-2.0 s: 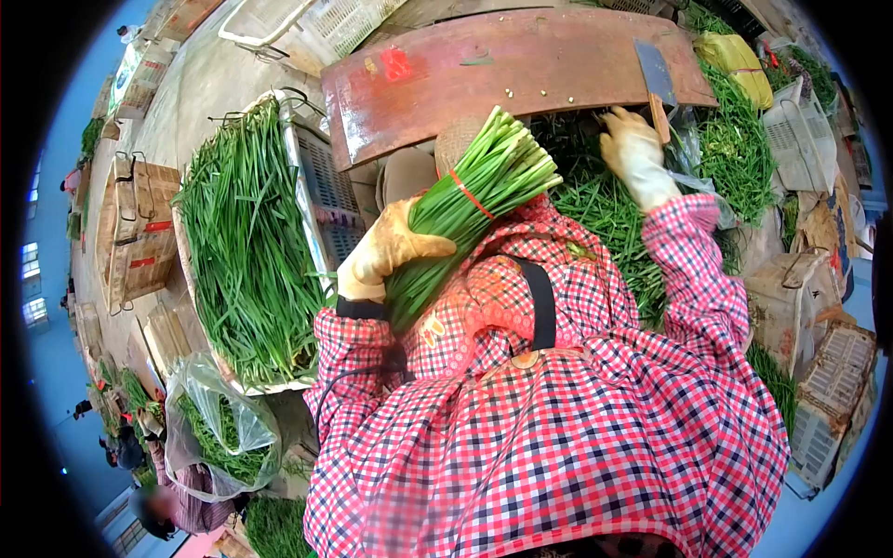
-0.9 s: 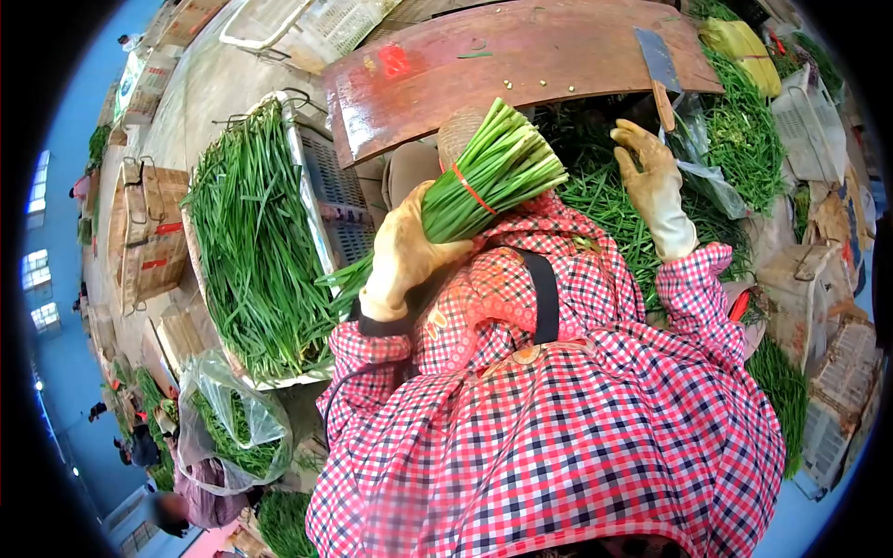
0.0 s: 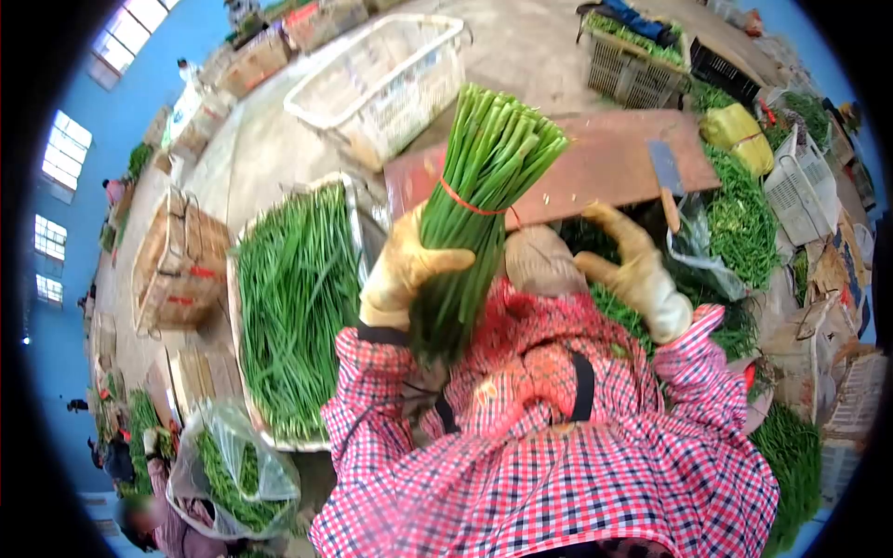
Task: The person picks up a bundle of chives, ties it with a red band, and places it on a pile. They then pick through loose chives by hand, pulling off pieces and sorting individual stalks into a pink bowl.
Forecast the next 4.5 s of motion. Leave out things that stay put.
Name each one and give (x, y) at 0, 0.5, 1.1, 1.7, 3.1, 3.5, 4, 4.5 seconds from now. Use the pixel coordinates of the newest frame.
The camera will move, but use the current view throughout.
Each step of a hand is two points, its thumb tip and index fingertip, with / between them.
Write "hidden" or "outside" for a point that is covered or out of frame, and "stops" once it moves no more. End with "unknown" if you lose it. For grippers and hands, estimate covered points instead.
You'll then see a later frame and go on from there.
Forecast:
bundle of chives tied with a red band: (467, 223) (591, 70) (830, 269) (799, 425) stops
left hand: (478, 257)/(476, 204) (680, 129)/(694, 126) (639, 276)/(628, 267) (640, 271)/(634, 266) (612, 218)/(621, 214) (533, 200)/(531, 190) (483, 195)/(485, 189) (513, 162)/(517, 159)
right hand: (582, 262)/(595, 212) (627, 253)/(681, 193) (782, 402)/(808, 398) (793, 457)/(796, 468) (631, 398)/(627, 392) (618, 401)/(617, 395) (589, 335)/(587, 327) (580, 296)/(580, 288)

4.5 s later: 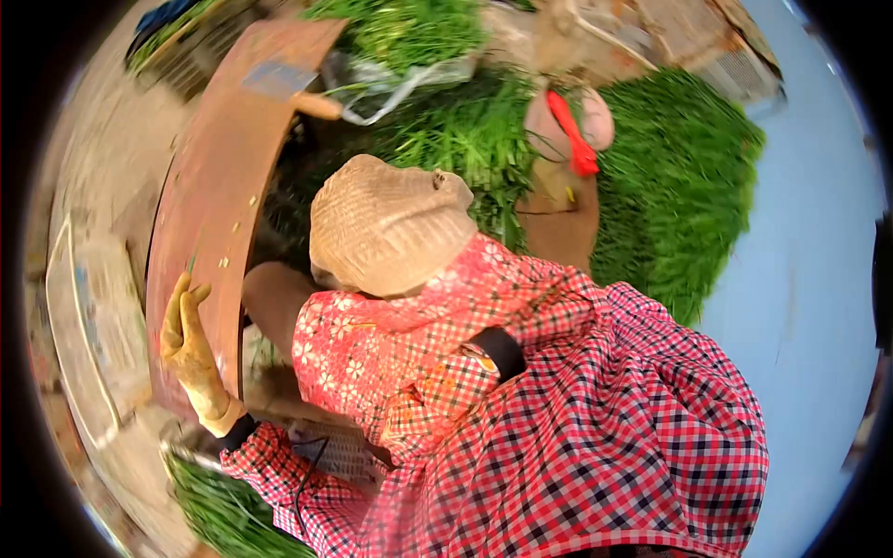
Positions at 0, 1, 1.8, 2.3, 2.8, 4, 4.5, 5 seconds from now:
left hand: (186, 300)/(186, 282) (515, 167)/(506, 129) (623, 50)/(615, 61) (661, 76)/(655, 81) (643, 76)/(640, 81) (656, 76)/(652, 84) (671, 78)/(670, 83) (663, 77)/(660, 80)
right hand: (384, 256)/(374, 249) (638, 121)/(637, 121) (644, 76)/(634, 77) (642, 79)/(635, 80) (651, 85)/(647, 86) (685, 83)/(684, 73) (689, 79)/(689, 74) (687, 75)/(689, 70)

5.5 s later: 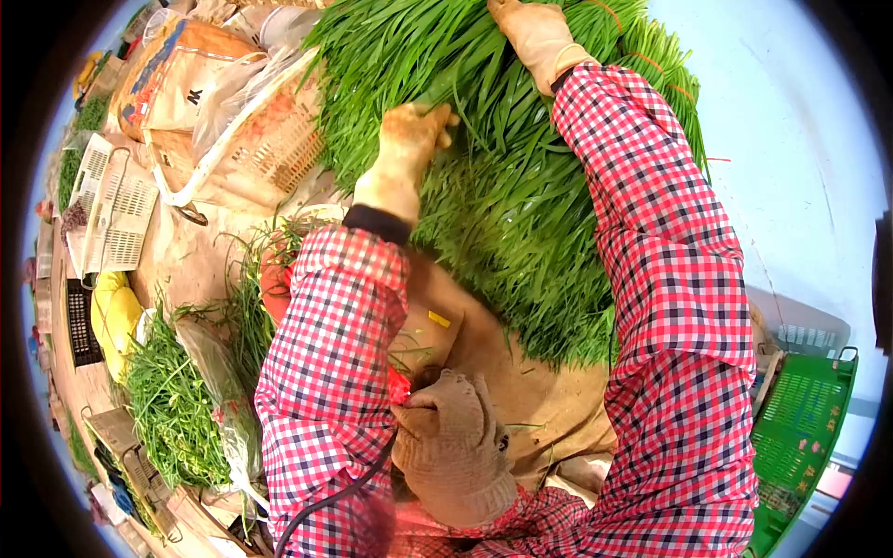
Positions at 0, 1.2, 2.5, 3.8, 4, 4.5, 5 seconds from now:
bundle of chives tied with a red band: (453, 42) (453, 42) (453, 42) (596, 168) (622, 233) (608, 471) outside
left hand: (452, 106)/(454, 118) (342, 288)/(358, 290) (286, 376)/(278, 367) (427, 175)/(445, 174) (527, 195)/(543, 195) (594, 493)/(633, 430) outside
right hand: (520, 21)/outside (530, 22)/(504, 6) (554, 38)/(567, 20) (671, 143)/(656, 121) (730, 228)/(709, 195) (673, 513)/(690, 459) unknown

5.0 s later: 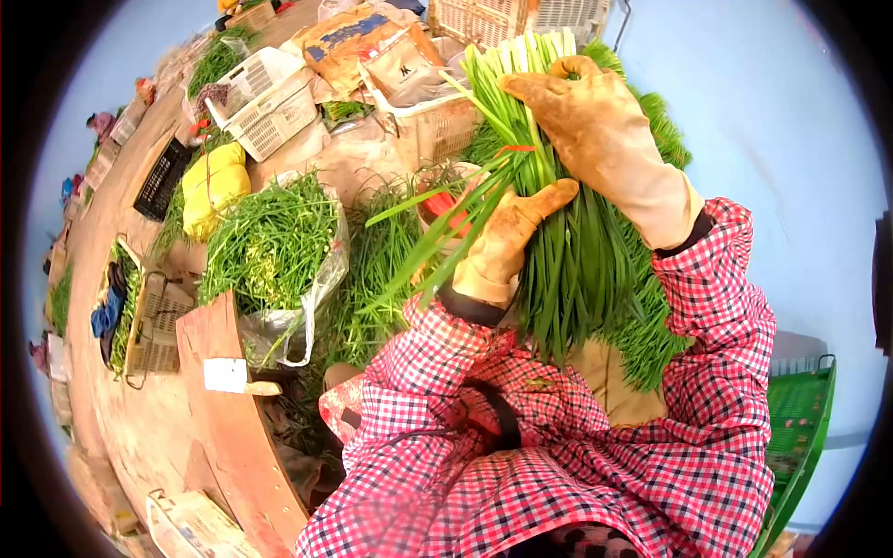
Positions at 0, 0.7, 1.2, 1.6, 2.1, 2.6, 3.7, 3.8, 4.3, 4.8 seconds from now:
bundle of chives tied with a red band: (555, 209) (477, 258) (478, 251) (482, 259) (484, 262) (459, 247) (402, 236) (390, 236) (378, 242) (379, 250)
left hand: (565, 193)/(557, 175) (473, 251)/(486, 217) (475, 251)/(477, 212) (478, 258)/(480, 219) (468, 251)/(480, 233) (423, 233)/(440, 208) (353, 259)/(338, 199) (359, 240)/(355, 202) (320, 229)/(346, 209) (324, 235)/(346, 211)
right hand: (548, 112)/(514, 78) (448, 141)/(449, 130) (449, 126)/(446, 115) (452, 113)/(450, 106) (452, 136)/(441, 121) (466, 226)/(497, 170) (414, 262)/(407, 207) (397, 271)/(390, 215) (460, 280)/(453, 245) (403, 264)/(392, 249)

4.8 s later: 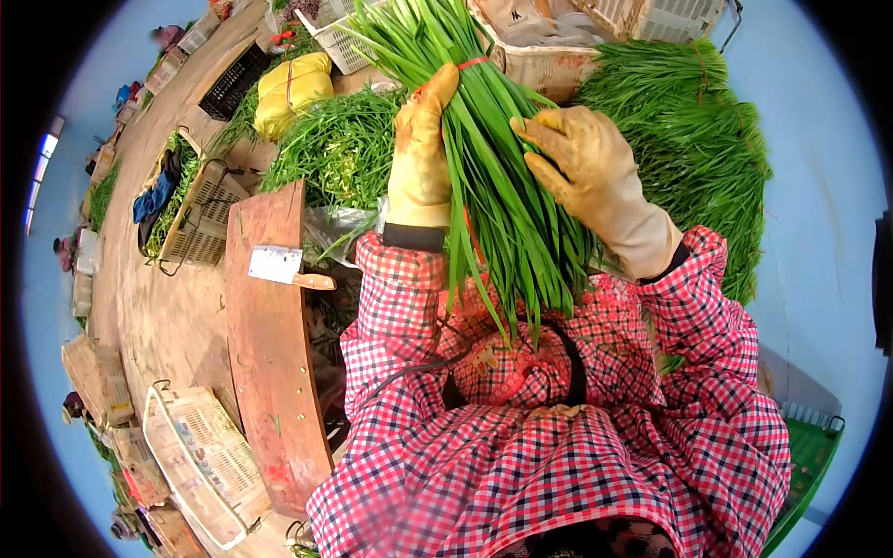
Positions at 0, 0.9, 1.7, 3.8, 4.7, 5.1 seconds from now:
bundle of chives tied with a red band: (491, 146) (494, 119) (541, 106) (511, 142) (452, 130) (458, 122)
left hand: (434, 88)/(465, 79) (489, 78)/(455, 61) (572, 126)/(519, 62) (464, 90)/(476, 66) (378, 65)/(396, 57) (403, 71)/(416, 56)
right hand: (536, 154)/(529, 127) (546, 126)/(548, 117) (523, 107)/(584, 13) (535, 161)/(526, 111) (660, 224)/(658, 206) (613, 134)/(641, 70)

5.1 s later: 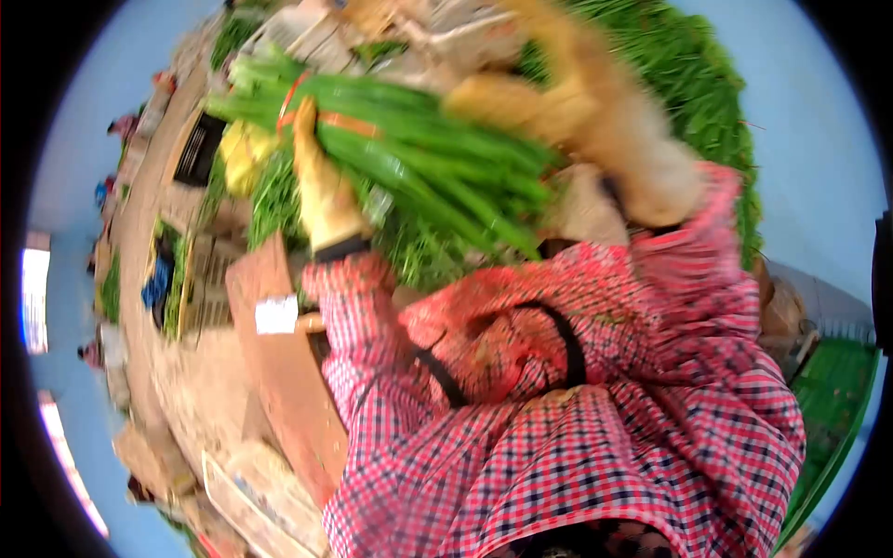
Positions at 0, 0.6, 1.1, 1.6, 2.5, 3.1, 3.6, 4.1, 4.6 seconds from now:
bundle of chives tied with a red band: (384, 139) (503, 58) (618, 13) (607, 28) (612, 46) stops
left hand: (300, 121)/(313, 98) (499, 5)/outside (440, 117)/(437, 122) (467, 167)/(467, 174) (588, 61)/(588, 65) (593, 65)/(588, 66) (590, 67)/(585, 65) (566, 91)/(561, 90) (504, 113)/(505, 115)
right hand: (507, 105)/(515, 21) (515, 143)/(560, 86) (648, 19)/(668, 24) (627, 22)/(623, 13) (644, 23)/(641, 13) (659, 25)/(651, 12) (642, 29)/(637, 19) (631, 49)/(613, 35) (655, 32)/(648, 28)

